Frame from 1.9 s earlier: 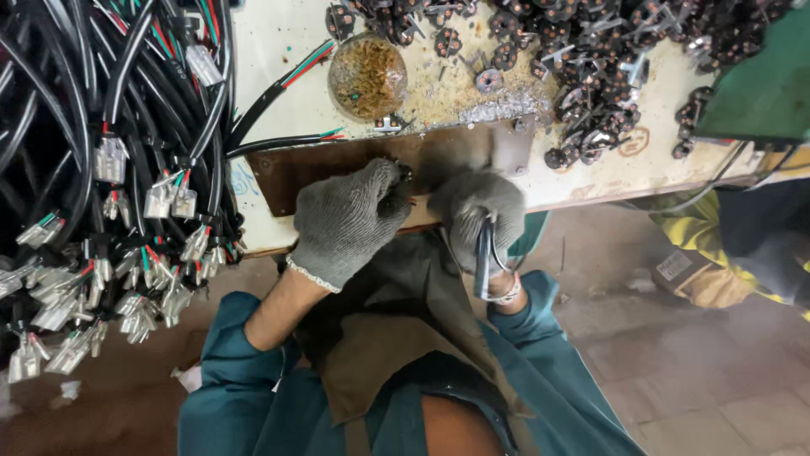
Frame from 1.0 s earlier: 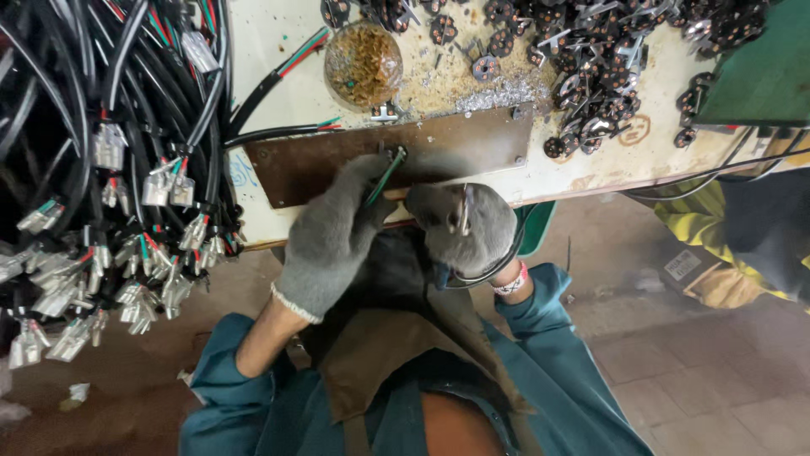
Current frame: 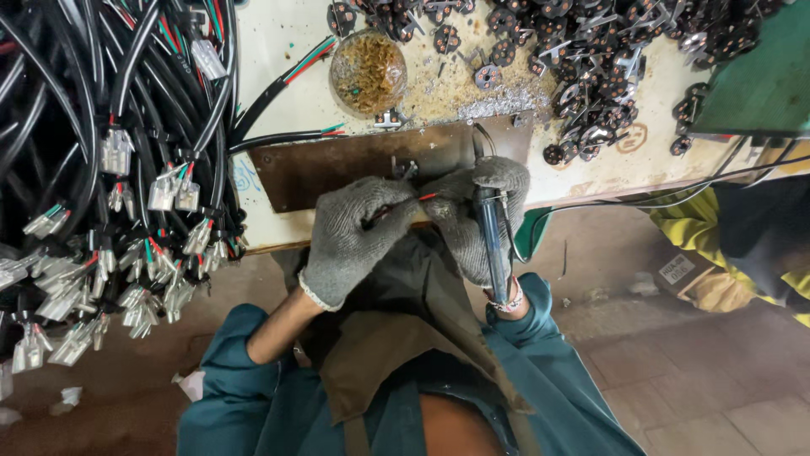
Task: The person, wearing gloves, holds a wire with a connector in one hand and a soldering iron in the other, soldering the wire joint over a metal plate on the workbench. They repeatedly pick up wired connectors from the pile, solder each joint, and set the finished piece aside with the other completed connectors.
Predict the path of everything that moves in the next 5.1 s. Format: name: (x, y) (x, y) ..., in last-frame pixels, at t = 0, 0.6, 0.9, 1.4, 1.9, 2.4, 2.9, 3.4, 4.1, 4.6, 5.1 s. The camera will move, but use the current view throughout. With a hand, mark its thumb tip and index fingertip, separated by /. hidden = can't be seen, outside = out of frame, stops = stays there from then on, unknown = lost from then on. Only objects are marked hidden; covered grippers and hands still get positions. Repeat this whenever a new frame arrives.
blue-handled soldering iron: (489, 213) (507, 211) (483, 224) (460, 217) (460, 214) (461, 209) (462, 208) (466, 243) (462, 245) (468, 239) (462, 244)
black cable with red and green wires: (390, 206) (343, 69) (358, 195) (394, 190) (395, 185) (395, 183) (395, 185) (397, 181) stops
left hand: (406, 211)/(404, 199) (360, 73)/(350, 67) (378, 195)/(368, 185) (400, 196)/(396, 181) (405, 194)/(396, 185) (402, 187)/(392, 172) (398, 190)/(389, 178) (398, 184)/(392, 175) (403, 189)/(401, 177) stops
right hand: (434, 206)/(448, 189) (464, 184)/(489, 177) (438, 186)/(451, 177) (426, 189)/(445, 179) (415, 209)/(433, 181) (415, 197)/(434, 171) (417, 200)/(435, 172) (439, 233)/(443, 220) (438, 224)/(437, 214) (437, 225)/(440, 219) (429, 232)/(435, 214)

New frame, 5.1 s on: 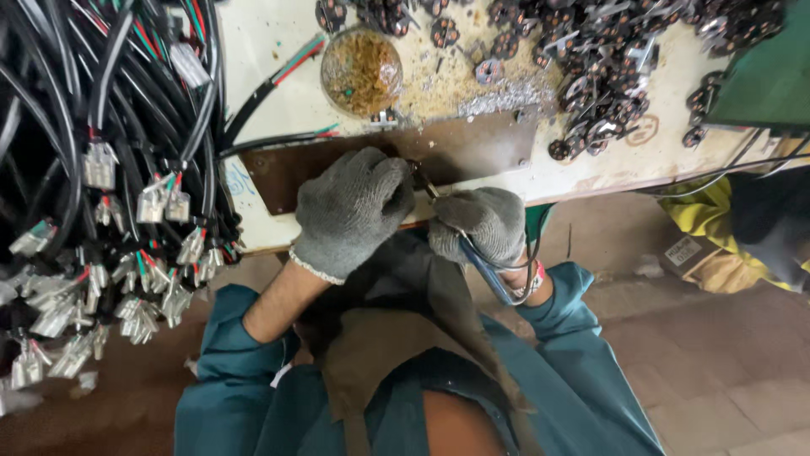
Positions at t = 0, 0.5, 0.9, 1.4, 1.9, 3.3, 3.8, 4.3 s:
blue-handled soldering iron: (464, 241) (466, 241) (481, 236) (467, 215) (469, 210) (465, 209) (477, 240) (465, 241)
right hand: (431, 228)/(437, 210) (438, 228)/(440, 213) (449, 210)/(458, 203) (426, 202)/(449, 190) (421, 198)/(451, 178) (416, 198)/(444, 172) (444, 225)/(449, 209) (442, 228)/(445, 209)

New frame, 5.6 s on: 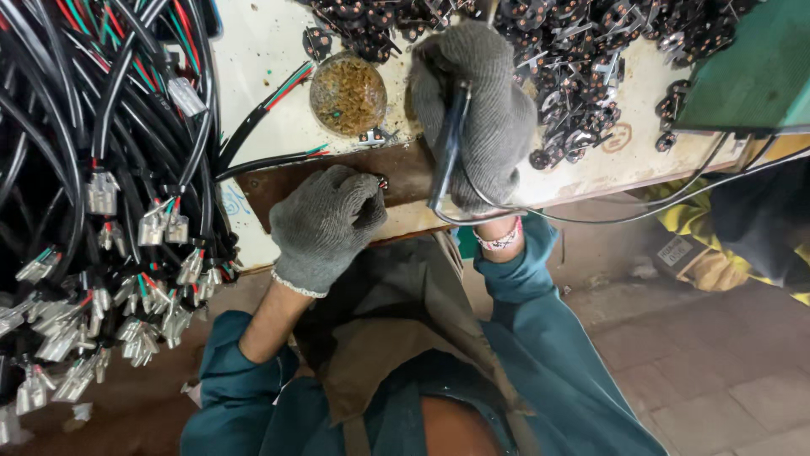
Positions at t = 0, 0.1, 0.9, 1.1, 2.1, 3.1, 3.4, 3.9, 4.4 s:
blue-handled soldering iron: (461, 101) (479, 161) (419, 233) (494, 216) (482, 211) (513, 194) (486, 243) (464, 222) (464, 227)
black cable with red and green wires: (375, 190) (375, 189) (366, 187) (365, 188) (346, 226) hidden hidden hidden hidden
black cable with red and green wires: hidden hidden hidden hidden hidden (427, 224) (387, 229) (380, 227) (371, 226)
left hand: (374, 196)/(369, 192) (373, 195)/(368, 191) (367, 186)/(358, 181) (367, 192)/(359, 186) (334, 220)/(323, 205) (329, 282)/(334, 258) (372, 249)/(373, 233) (382, 243)/(378, 225) (378, 235)/(373, 221)
right hand: (438, 98)/(461, 81) (438, 133)/(450, 123) (414, 199)/(395, 180) (452, 201)/(456, 181) (435, 177)/(464, 164) (470, 190)/(477, 168) (459, 209)/(458, 181) (398, 237)/(429, 203) (402, 229)/(411, 210)

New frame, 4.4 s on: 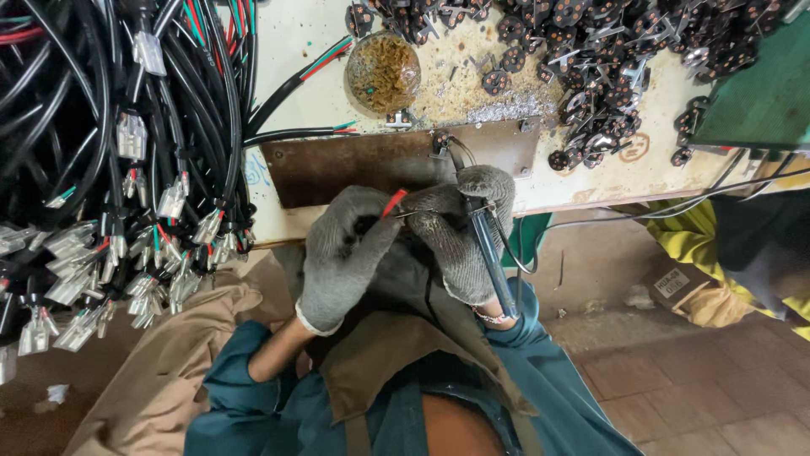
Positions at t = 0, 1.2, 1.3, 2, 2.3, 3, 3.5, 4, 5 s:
blue-handled soldering iron: (478, 222) (492, 216) (492, 219) (504, 209) (488, 208) (481, 242) (476, 239) (460, 245) (473, 242)
black cable with red and green wires: (386, 213) (403, 222) (410, 222) (369, 144) (380, 145) (400, 178) stops
round black contact disc: (442, 143) (442, 143) (442, 143) (442, 143) (435, 153) (415, 162) stops
left hand: (392, 223)/(389, 208) (410, 235)/(409, 228) (412, 238)/(410, 226) (386, 150)/(372, 141) (387, 140)/(373, 134) (407, 186)/(404, 167) (408, 193)/(403, 172) (409, 186)/(402, 170) (409, 186)/(405, 169)
right hand: (416, 219)/(428, 201) (425, 225)/(454, 196) (422, 228)/(448, 204) (438, 167)/(480, 160) (443, 174)/(474, 155) (454, 220)/(462, 208) (453, 221)/(457, 209) (442, 219)/(443, 212) (440, 218)/(444, 207)

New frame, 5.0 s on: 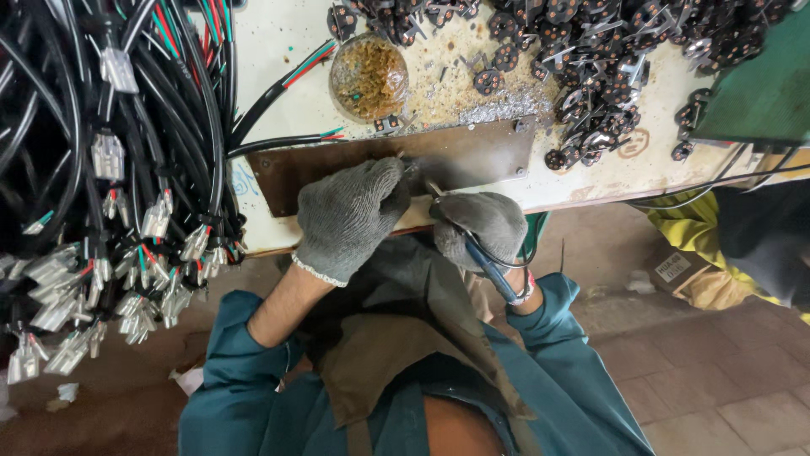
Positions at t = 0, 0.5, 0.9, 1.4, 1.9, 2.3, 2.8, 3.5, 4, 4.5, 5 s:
blue-handled soldering iron: (470, 242) (456, 240) (452, 245) (549, 235) (485, 225) (520, 249) (470, 208) (468, 230) (470, 221) stops
black cable with red and green wires: (399, 180) (401, 176) (400, 185) (392, 186) (400, 188) (402, 191) (406, 192) (382, 192) (378, 201) (382, 203) (376, 195)
round black contact disc: (409, 166) (409, 166) (409, 166) (404, 171) (413, 179) (414, 181) (406, 172) (393, 157) (394, 170) (390, 176) (384, 165)
left hand: (402, 186)/(398, 169) (403, 187)/(400, 164) (401, 194)/(393, 178) (397, 190)/(394, 178) (406, 191)/(401, 187) (408, 194)/(399, 191) (406, 200)/(390, 187) (385, 204)/(378, 166) (384, 210)/(384, 174) (389, 214)/(385, 202) (386, 204)/(382, 195)
right hand: (435, 218)/(439, 207) (431, 214)/(435, 212) (428, 226)/(430, 217) (499, 219)/(509, 209) (465, 224)/(463, 212) (475, 209)/(471, 195) (431, 194)/(428, 171) (415, 214)/(418, 198) (413, 230)/(436, 188) (408, 218)/(415, 201) (412, 225)/(423, 210)

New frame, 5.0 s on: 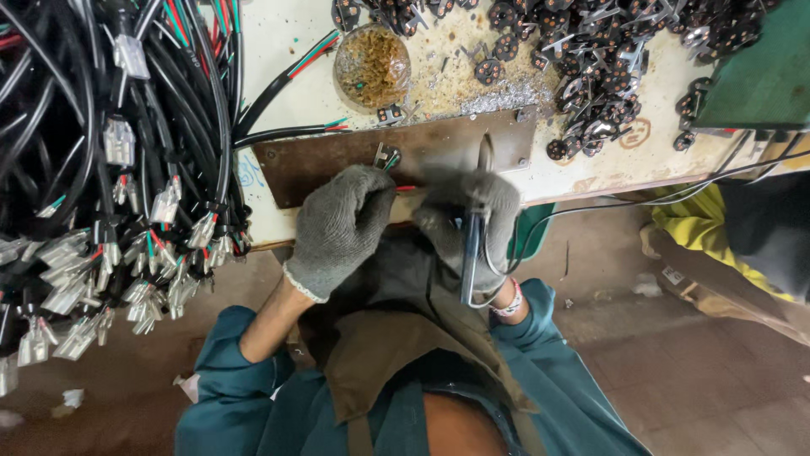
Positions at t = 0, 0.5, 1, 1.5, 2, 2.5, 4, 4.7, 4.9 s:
blue-handled soldering iron: (476, 219) (478, 202) (483, 220) (508, 205) (457, 212) (463, 209) (458, 244) stops
black cable with red and green wires: (380, 189) (380, 181) (418, 187) (343, 59) (400, 209) (401, 180) (405, 176) stops
round black contact disc: (387, 157) (386, 152) (426, 171) (315, 29) (404, 174) (412, 169) stops
left hand: (389, 198)/(386, 189) (391, 191)/(390, 187) (420, 191)/(420, 188) (352, 70)/(341, 61) (396, 212)/(393, 199) (401, 184)/(397, 171) (409, 183)/(403, 171) (406, 182)/(402, 175) (406, 186)/(401, 178)
right hand: (415, 219)/(425, 203) (421, 196)/(448, 159) (432, 196)/(456, 179) (464, 173)/(509, 172) (426, 201)/(438, 184) (419, 192)/(443, 180) (431, 238)/(436, 215) (439, 231)/(440, 212) (435, 232)/(438, 215)

